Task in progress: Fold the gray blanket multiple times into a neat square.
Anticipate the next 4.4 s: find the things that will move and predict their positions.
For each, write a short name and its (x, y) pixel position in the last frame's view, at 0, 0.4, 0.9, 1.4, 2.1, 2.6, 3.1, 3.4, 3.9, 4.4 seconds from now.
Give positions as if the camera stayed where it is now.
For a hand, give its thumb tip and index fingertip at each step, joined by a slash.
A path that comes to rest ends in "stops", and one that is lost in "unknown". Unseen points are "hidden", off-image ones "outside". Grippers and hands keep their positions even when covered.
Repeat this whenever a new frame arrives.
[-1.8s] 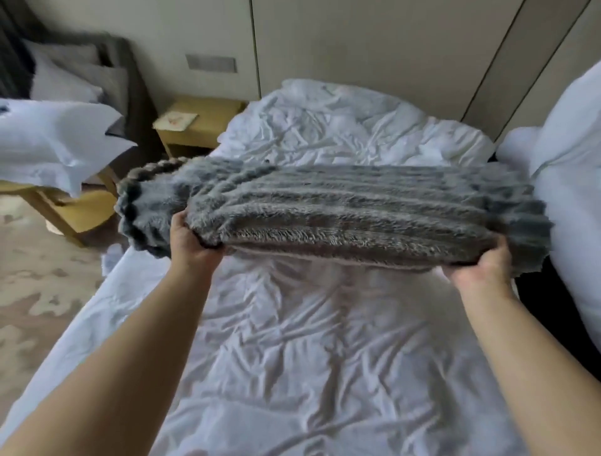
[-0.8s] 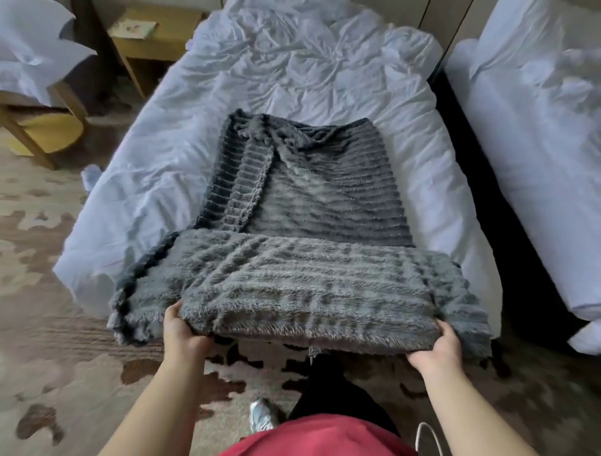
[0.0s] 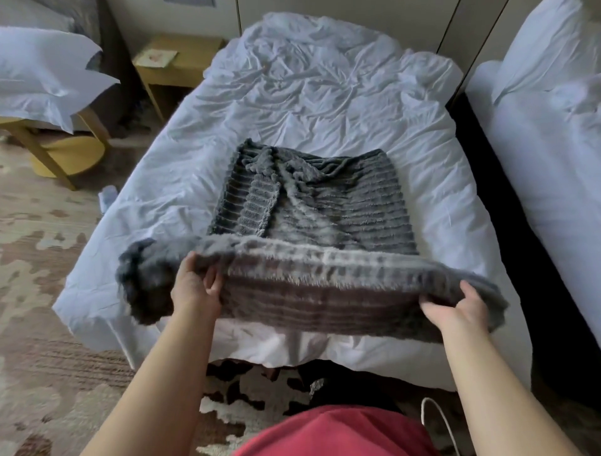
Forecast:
gray ribbed fleece blanket: (310, 254) (311, 223) (312, 221) (335, 34) (323, 105) (307, 213) (289, 335) (298, 292) (320, 260) (316, 253)
left hand: (200, 252)/(202, 253) (240, 263)/(238, 274) (247, 252)/(259, 256) outside (216, 96)/(228, 106) unknown
right hand: (451, 278)/(444, 283) (407, 270)/(401, 287) (392, 279)/(379, 280) outside (432, 120)/(417, 118) unknown

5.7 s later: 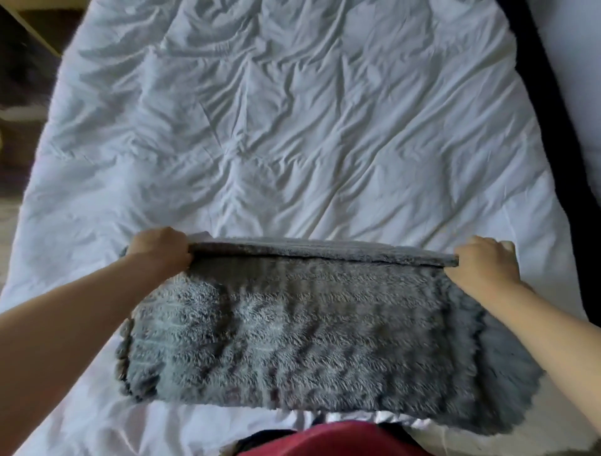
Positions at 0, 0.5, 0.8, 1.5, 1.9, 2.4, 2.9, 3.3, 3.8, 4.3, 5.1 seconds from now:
gray ribbed fleece blanket: (324, 329) (333, 349) (334, 354) (317, 368) (324, 369) (342, 361) (322, 340) (318, 336) (281, 336) (261, 344) (275, 325)
left hand: (183, 248)/(173, 259) (163, 345)/(160, 320) (158, 348)/(155, 325) (142, 347)/(161, 325) (304, 322)/(322, 277) (452, 355)/(434, 316) (435, 341)/(420, 302) (417, 344)/(402, 311) (371, 335)/(385, 317) (381, 315)/(360, 299) (341, 290)/(338, 279)
right hand: (446, 264)/(453, 263) (473, 324)/(494, 322) (482, 336)/(492, 339) (505, 374)/(492, 348) (493, 360)/(484, 335) (517, 359)/(501, 341) (472, 333)/(476, 312) (493, 350)/(479, 353) (397, 344)/(404, 342) (380, 354)/(374, 343) (403, 354)/(374, 325)

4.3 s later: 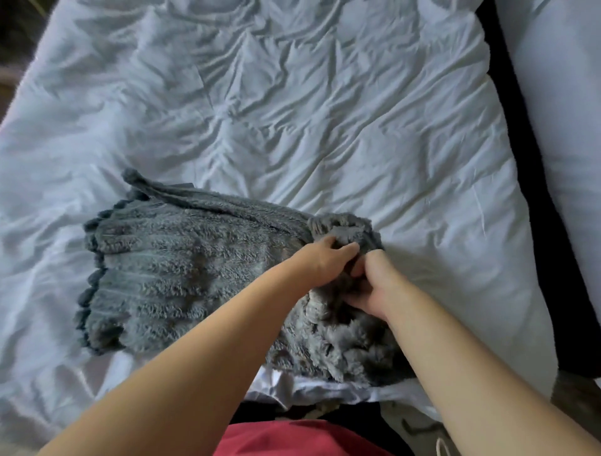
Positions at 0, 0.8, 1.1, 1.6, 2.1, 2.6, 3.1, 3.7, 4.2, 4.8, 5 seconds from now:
gray ribbed fleece blanket: (239, 273) (259, 261) (239, 262) (232, 263) (228, 260) (167, 250) (108, 259) (111, 257) (132, 257) (141, 255) (142, 254)
left hand: (357, 242)/(339, 238) (321, 236)/(319, 229) (286, 209)/(277, 184) (321, 245)/(297, 222) (256, 265)/(267, 221) (142, 241)/(157, 226) (33, 264)/(3, 262) (42, 256)/(14, 251) (79, 270)/(65, 268) (94, 262)/(78, 262) (98, 261)/(80, 261)
right hand: (354, 276)/(349, 268) (375, 284)/(350, 259) (305, 295)/(278, 265) (344, 265)/(341, 248) (297, 260)/(301, 268) (123, 206)/(199, 195) (58, 221)/(59, 229) (65, 227)/(51, 205) (106, 217)/(99, 200) (120, 218)/(117, 203) (122, 216)/(118, 202)

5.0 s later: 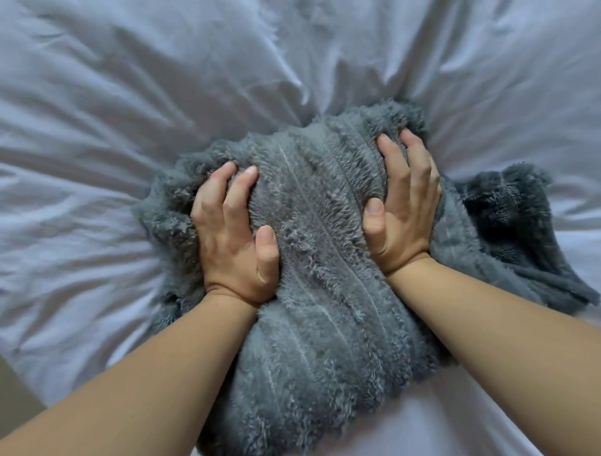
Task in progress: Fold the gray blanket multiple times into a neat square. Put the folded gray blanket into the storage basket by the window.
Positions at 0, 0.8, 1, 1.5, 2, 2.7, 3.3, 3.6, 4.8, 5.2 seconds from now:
gray ribbed fleece blanket: (321, 273) (319, 314) (293, 398) (288, 395) (333, 292) (374, 266) (334, 322) (313, 319) hidden hidden
left hand: (265, 213)/(243, 166) (206, 244)/(205, 158) (118, 335)/(108, 221) outside (441, 209)/(453, 185) (421, 214)/(427, 184) (501, 239)/(530, 116) (387, 167)/(355, 165) unknown
right hand: (371, 185)/(383, 138) (416, 205)/(484, 121) (506, 440)/(591, 414) (500, 444)/outside (430, 338)/(453, 368) (403, 305)/(407, 333) (456, 333)/(464, 356) (477, 395)/(431, 378) unknown

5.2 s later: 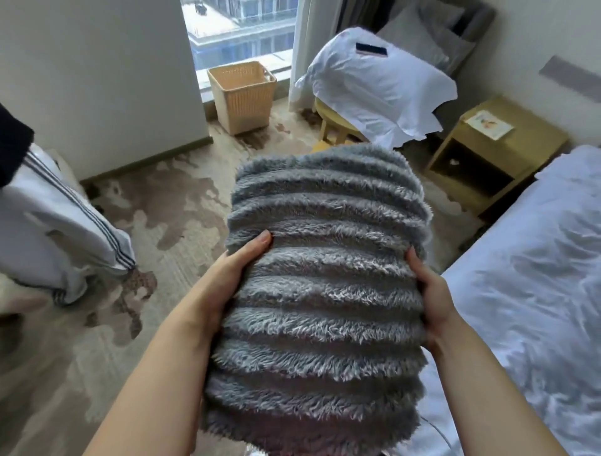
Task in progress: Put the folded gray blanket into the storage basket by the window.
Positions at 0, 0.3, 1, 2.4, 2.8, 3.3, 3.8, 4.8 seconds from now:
gray ribbed fleece blanket: (324, 296) (308, 207) (243, 70) outside outside outside (250, 18) (244, 85)
left hand: (275, 238)/(283, 245) (274, 150)/(280, 171) (216, 23)/(225, 50) outside outside outside (238, 17)/(238, 32) (238, 86)/(238, 89)
right hand: (399, 249)/(370, 253) (370, 172)/(355, 177) (279, 46)/(276, 65) outside outside outside (231, 6)/(238, 22) (228, 79)/(230, 87)

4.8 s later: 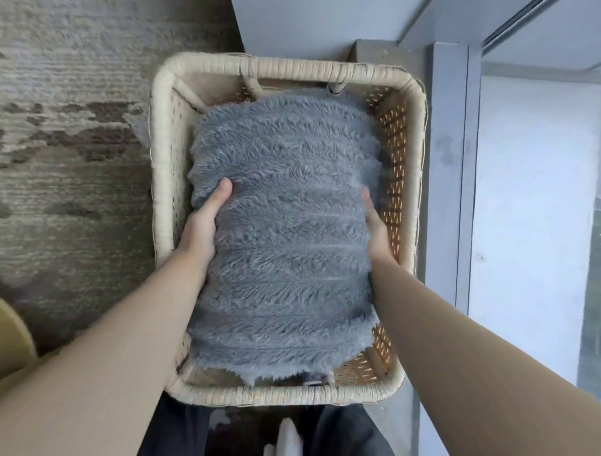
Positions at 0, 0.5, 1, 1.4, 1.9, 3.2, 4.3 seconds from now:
gray ribbed fleece blanket: (286, 235) (280, 226) (286, 223) (287, 208) (282, 227) (286, 214) (288, 212)
left hand: (235, 178)/(245, 181) (291, 240)/(256, 173) (278, 288)/(254, 196) (280, 272)/(256, 203) (276, 265)/(259, 190) (261, 220)/(270, 159) (255, 264)/(255, 216)
right hand: (361, 191)/(350, 199) (293, 233)/(352, 177) (299, 283)/(312, 201) (312, 249)/(311, 206) (284, 252)/(307, 181) (307, 205)/(310, 156) (316, 244)/(321, 215)

